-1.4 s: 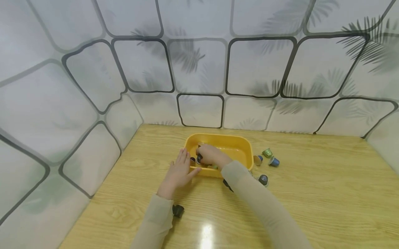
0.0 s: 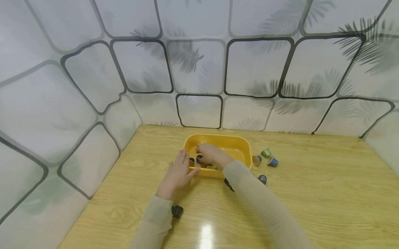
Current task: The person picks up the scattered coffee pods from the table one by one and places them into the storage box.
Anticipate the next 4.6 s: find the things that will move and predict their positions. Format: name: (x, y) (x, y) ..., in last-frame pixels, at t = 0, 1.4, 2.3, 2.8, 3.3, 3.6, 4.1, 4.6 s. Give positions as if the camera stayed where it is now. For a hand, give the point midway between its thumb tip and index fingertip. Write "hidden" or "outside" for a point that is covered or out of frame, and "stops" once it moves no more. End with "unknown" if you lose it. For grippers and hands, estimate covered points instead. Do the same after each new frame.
right hand: (198, 158) (218, 149) (244, 153) (259, 154) (267, 155) (268, 155) (269, 157) (271, 159)

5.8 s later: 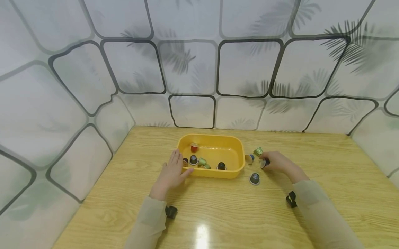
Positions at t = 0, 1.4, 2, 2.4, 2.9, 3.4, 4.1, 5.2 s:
blue coffee pod: (266, 163) (259, 153) (247, 149) (237, 149) (226, 149) (218, 152) (213, 157) (212, 161)
right hand: (261, 163) (256, 152) (243, 150) (234, 148) (222, 150) (215, 152) (209, 158) (210, 161)

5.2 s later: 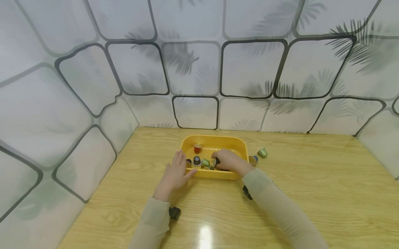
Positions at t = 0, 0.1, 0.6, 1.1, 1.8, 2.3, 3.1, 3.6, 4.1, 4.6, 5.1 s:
right hand: (214, 162) (214, 163) (214, 163) (214, 160) (217, 155) (228, 154) (245, 156) (249, 164) (252, 169) (254, 175) (255, 181)

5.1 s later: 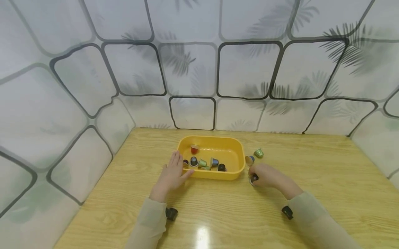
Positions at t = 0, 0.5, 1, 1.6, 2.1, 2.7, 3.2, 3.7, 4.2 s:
dark navy coffee pod: (254, 178) (254, 179) (254, 179) (253, 175) (255, 167) (240, 159) (220, 155) (209, 153) (204, 155)
right hand: (252, 181) (251, 181) (251, 180) (250, 177) (250, 169) (235, 162) (216, 156) (206, 154) (201, 155)

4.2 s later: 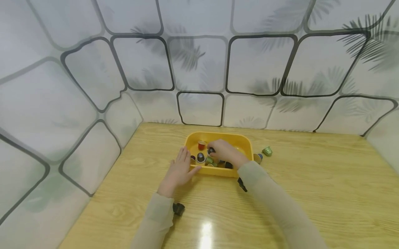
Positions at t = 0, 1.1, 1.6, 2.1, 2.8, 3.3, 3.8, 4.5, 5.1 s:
right hand: (208, 152) (210, 156) (210, 156) (210, 153) (218, 150) (242, 148) (253, 151) (258, 156) (256, 159)

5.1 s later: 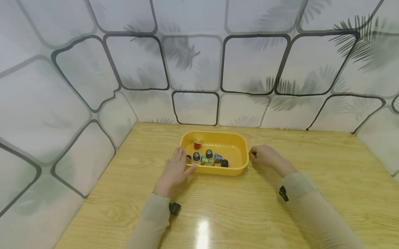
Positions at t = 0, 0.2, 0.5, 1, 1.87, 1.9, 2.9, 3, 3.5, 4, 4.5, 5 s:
blue coffee pod: (253, 156) (253, 157) (253, 159) (253, 161) (254, 152) (254, 152) (239, 154) (237, 154) (234, 158) (233, 160) stops
right hand: (251, 158) (251, 158) (251, 160) (252, 161) (251, 153) (251, 153) (233, 154) (232, 155) (230, 158) (230, 161) (231, 162) (234, 162)

